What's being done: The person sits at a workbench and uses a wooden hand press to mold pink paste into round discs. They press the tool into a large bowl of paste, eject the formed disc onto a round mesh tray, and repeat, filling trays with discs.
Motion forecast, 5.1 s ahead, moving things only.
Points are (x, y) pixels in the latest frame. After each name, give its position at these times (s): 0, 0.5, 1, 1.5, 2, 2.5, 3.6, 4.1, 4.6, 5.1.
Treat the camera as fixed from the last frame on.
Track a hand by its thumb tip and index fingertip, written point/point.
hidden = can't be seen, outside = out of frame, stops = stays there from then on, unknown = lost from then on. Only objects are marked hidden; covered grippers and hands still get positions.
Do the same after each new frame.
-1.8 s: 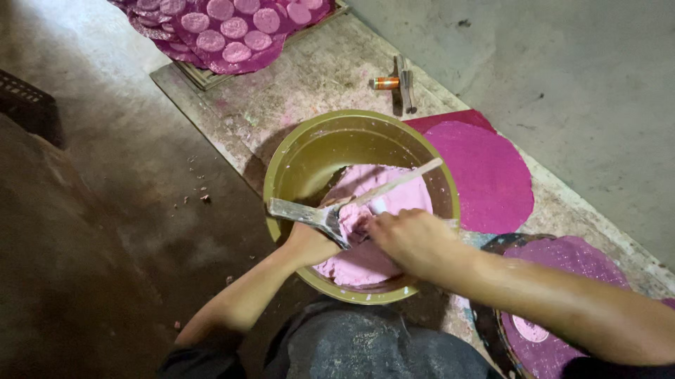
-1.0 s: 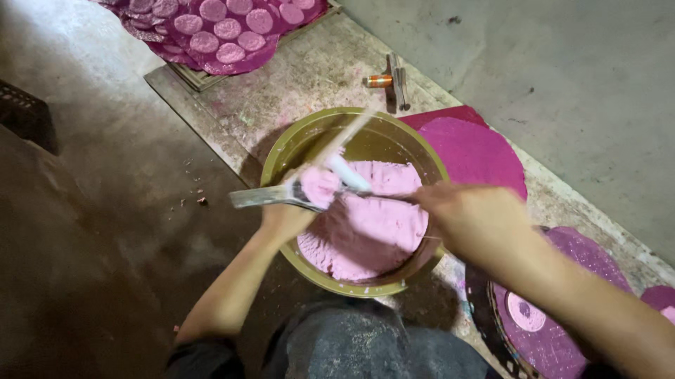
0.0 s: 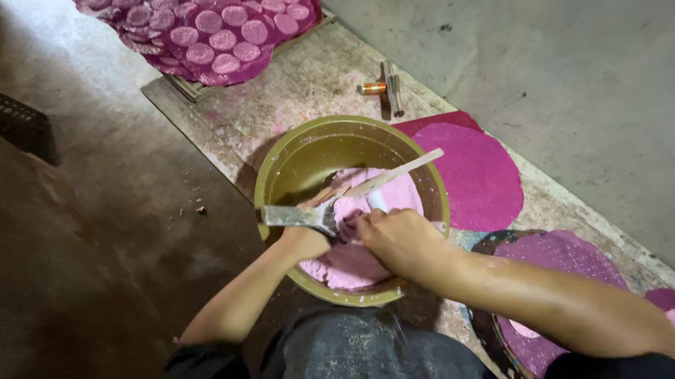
wooden press base with brass cylinder: (322, 218) (300, 206) (289, 200) (316, 211) (293, 190) (292, 179) (298, 190) (458, 304) (579, 355) (610, 343)
wooden press handle with white plunger: (378, 182) (355, 157) (333, 151) (365, 171) (321, 120) (311, 113) (319, 112) (617, 370) outside outside
metal spatula: (351, 224) (358, 194) (337, 188) (340, 215) (336, 200) (336, 205) (351, 207) stops
left hand: (344, 219)/(349, 180) (334, 205)/(332, 186) (320, 200)/(318, 189) (344, 214)/(334, 175) (321, 183)/(289, 147) (306, 173)/(293, 146) (310, 218)/(324, 200) (481, 330)/(471, 311) outside/(593, 364) (606, 268)/(654, 262)
right hand: (379, 234)/(374, 220) (423, 205)/(409, 192) (394, 197)/(386, 188) (366, 221)/(363, 209) (358, 221)/(352, 194) (358, 226)/(347, 198) (373, 195)/(382, 156) outside/(672, 361) outside/(661, 373) outside

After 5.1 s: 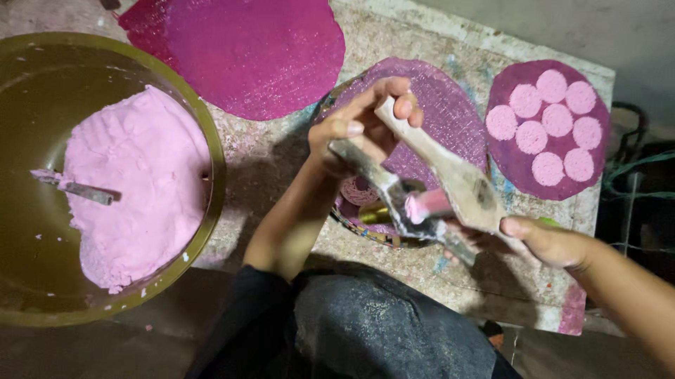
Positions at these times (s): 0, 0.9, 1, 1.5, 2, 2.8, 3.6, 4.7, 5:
wooden press base with brass cylinder: (399, 202) (379, 169) (384, 165) (427, 164) (499, 191) (510, 196) (371, 190) (332, 125) (336, 152)
wooden press handle with white plunger: (464, 189) (423, 155) (434, 158) (482, 178) (545, 231) (558, 240) (419, 169) (364, 122) (364, 135)
white ring mold: (360, 188) (360, 188) (360, 188) (361, 183) (361, 183) (349, 141) (344, 162) stops
left hand: (353, 131)/(397, 96) (338, 70)/(365, 65) (340, 68)/(380, 69) (343, 195)/(358, 173) (360, 209)/(355, 146) (328, 159)/(334, 132) (304, 109)/(348, 55) (275, 48)/(287, 53) (276, 68)/(289, 71)
right hand: (502, 221)/(452, 219) (454, 187)/(425, 211) (462, 191)/(425, 210) (494, 222)/(441, 194) (521, 276)/(472, 220) (529, 286)/(482, 225) (451, 187)/(411, 211) (392, 146)/(397, 165) (391, 152)/(396, 187)

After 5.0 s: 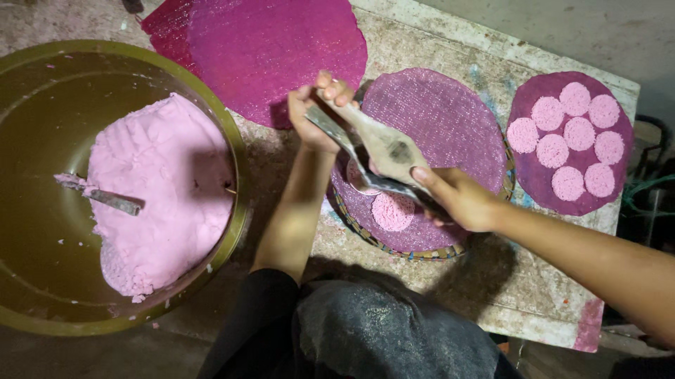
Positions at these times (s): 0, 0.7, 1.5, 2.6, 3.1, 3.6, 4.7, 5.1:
wooden press base with brass cylinder: (363, 166) (363, 139) (546, 200) (427, 183) (358, 155) (371, 143) (360, 130) (442, 139)
wooden press handle with white plunger: (391, 151) (401, 145) (595, 223) (462, 187) (390, 150) (402, 140) (393, 140) (473, 142)
white ring mold: (366, 176) (366, 176) (386, 129) (380, 172) stops
left hand: (305, 81)/(320, 85) (311, 61)/(346, 60) (383, 149)/(384, 87) (385, 132)/(392, 115) (286, 83)/(317, 103) (308, 70)/(334, 92) (300, 68)/(334, 83) (366, 177)/(363, 151)
right hand: (419, 169)/(420, 202) (426, 173)/(416, 164) (580, 277)/(532, 253) (489, 223)/(455, 241) (419, 171)/(419, 178) (427, 161)/(437, 163) (419, 159)/(422, 160) (494, 191)/(456, 168)

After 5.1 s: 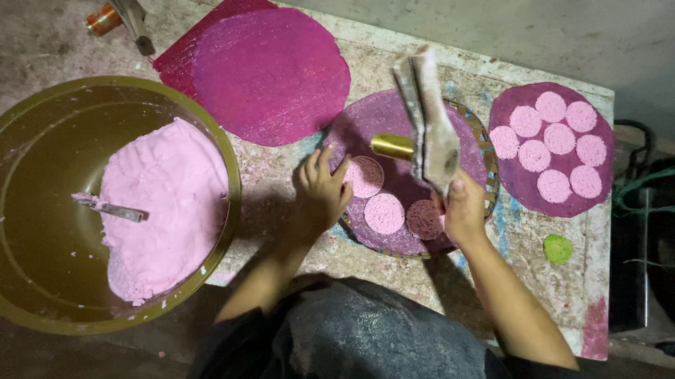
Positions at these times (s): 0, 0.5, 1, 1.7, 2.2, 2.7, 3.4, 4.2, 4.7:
wooden press base with brass cylinder: (411, 142) (486, 176) (518, 196) (292, 353) (49, 343) outside outside (50, 276) (53, 268)
wooden press handle with white plunger: (439, 142) (507, 177) (537, 200) (374, 371) outside outside outside (57, 189) (62, 172)
metal spatula: (111, 208) (111, 208) (111, 208) (111, 208) (111, 208) (130, 223) (157, 243) (87, 235) outside
white ring mold: (362, 177) (363, 177) (362, 173) (380, 139) stops
left hand: (351, 185)/(347, 160) (357, 197)/(341, 150) (363, 198)/(352, 135) (340, 375)/(364, 348) (65, 346)/(86, 313) (10, 271)/(16, 263) (5, 260)/outside (76, 254)/(18, 218) (74, 244)/(53, 213)
right hand: (459, 184)/(429, 169) (514, 222)/(477, 218) (536, 247)/(490, 236) (410, 364)/(411, 301) (251, 372)/(260, 325) (98, 212)/(98, 163) (180, 250)/(169, 243) (121, 229)/(119, 217) (73, 257)/(56, 240)

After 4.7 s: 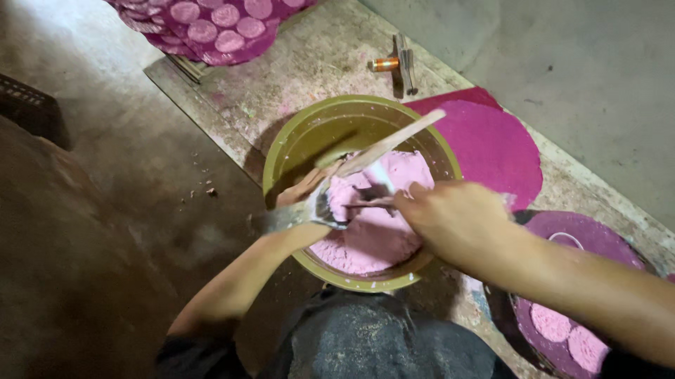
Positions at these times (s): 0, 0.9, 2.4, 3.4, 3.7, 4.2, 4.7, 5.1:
wooden press base with brass cylinder: (316, 211) (315, 185) (288, 178) (416, 259) (468, 330) (571, 322) outside outside
wooden press handle with white plunger: (374, 154) (328, 95) (318, 123) (566, 243) outside (639, 370) outside outside
metal spatula: (369, 203) (371, 170) (359, 186) (337, 229) (331, 239) stops
left hand: (344, 203)/(340, 175) (335, 165)/(321, 125) (319, 178)/(307, 148) (454, 292)/(464, 262) (487, 348)/(503, 326) (573, 354)/(592, 340) (547, 232)/(540, 223) (521, 295)/(526, 250)
right hand: (419, 221)/(408, 203) (401, 205)/(394, 184) (419, 215)/(406, 189) (590, 250)/(539, 176) outside outside/(581, 356) outside outside

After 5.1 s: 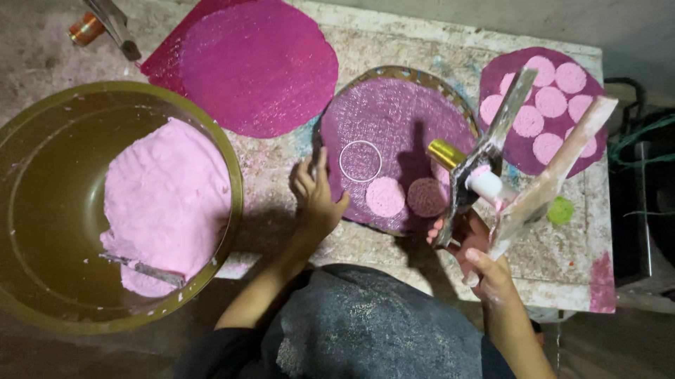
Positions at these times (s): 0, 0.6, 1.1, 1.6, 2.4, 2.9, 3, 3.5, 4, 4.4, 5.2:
wooden press base with brass cylinder: (472, 168) (377, 193) (378, 163) (356, 156) (355, 151) (343, 126) (338, 129) (459, 137) (510, 162) (504, 166) (373, 168)
wooden press handle with white plunger: (527, 205) (431, 182) (414, 135) (378, 135) (381, 135) (376, 123) (373, 131) (503, 150) (550, 176) (540, 180) (397, 148)
white ring mold: (361, 161) (361, 161) (361, 161) (361, 161) (361, 161) (361, 161) (361, 161) (356, 163) (355, 109) (348, 133) (343, 158)
left hand: (347, 191)/(323, 150) (329, 133)/(359, 117) (323, 93)/(330, 76) (301, 92)/(308, 88) (304, 86)/(315, 84) (298, 68)/(313, 68) (292, 65)/(315, 63) (353, 193)/(357, 138) (362, 126)/(344, 75) (345, 162)/(350, 150) (285, 80)/(324, 91)
right hand: (468, 253)/(451, 211) (459, 233)/(397, 229) (452, 156)/(434, 187) (410, 154)/(411, 199) (408, 155)/(418, 188) (401, 150)/(403, 149) (398, 156)/(393, 157) (493, 198)/(459, 170) (532, 228)/(497, 197) (524, 227)/(494, 195) (427, 167)/(420, 200)

